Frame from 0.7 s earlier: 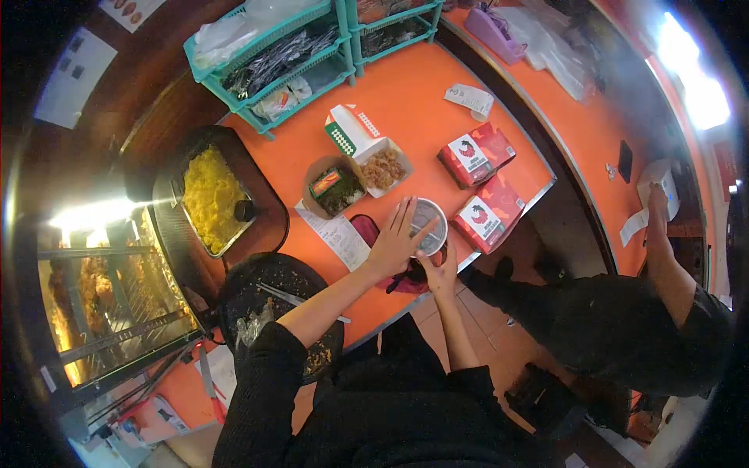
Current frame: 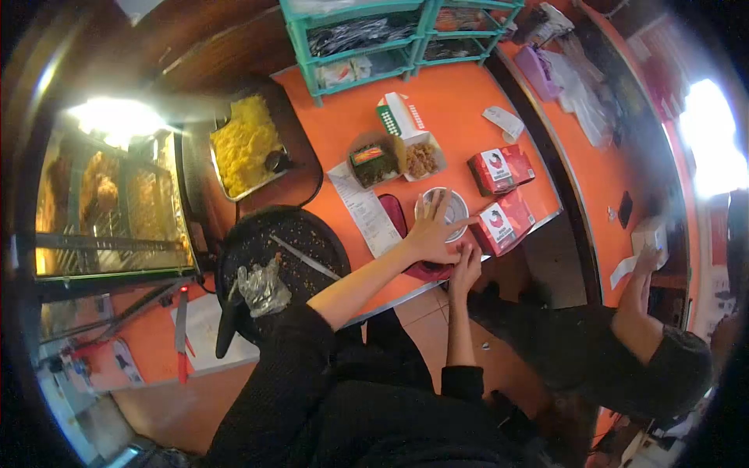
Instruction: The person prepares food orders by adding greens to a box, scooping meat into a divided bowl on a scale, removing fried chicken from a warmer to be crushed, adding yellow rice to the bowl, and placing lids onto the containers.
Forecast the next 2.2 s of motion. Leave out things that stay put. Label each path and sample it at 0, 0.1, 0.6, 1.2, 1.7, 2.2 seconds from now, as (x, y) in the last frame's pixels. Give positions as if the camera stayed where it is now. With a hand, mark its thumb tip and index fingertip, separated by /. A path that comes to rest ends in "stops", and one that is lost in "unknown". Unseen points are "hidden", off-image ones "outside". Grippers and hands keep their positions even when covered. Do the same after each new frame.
dark red cloth: (412, 248) (412, 248) (394, 283) (403, 317) (365, 292) (381, 301)
left hand: (452, 252)/(473, 219) (437, 241)/(439, 217) (371, 235)/(365, 218) (380, 312)/(382, 300) (387, 321)/(388, 312) (388, 311)/(384, 298)
right hand: (467, 244)/(465, 244) (443, 263)/(449, 258) (412, 303)/(418, 296) (400, 309)/(402, 306) (378, 303)/(380, 290) (426, 334)/(424, 327)

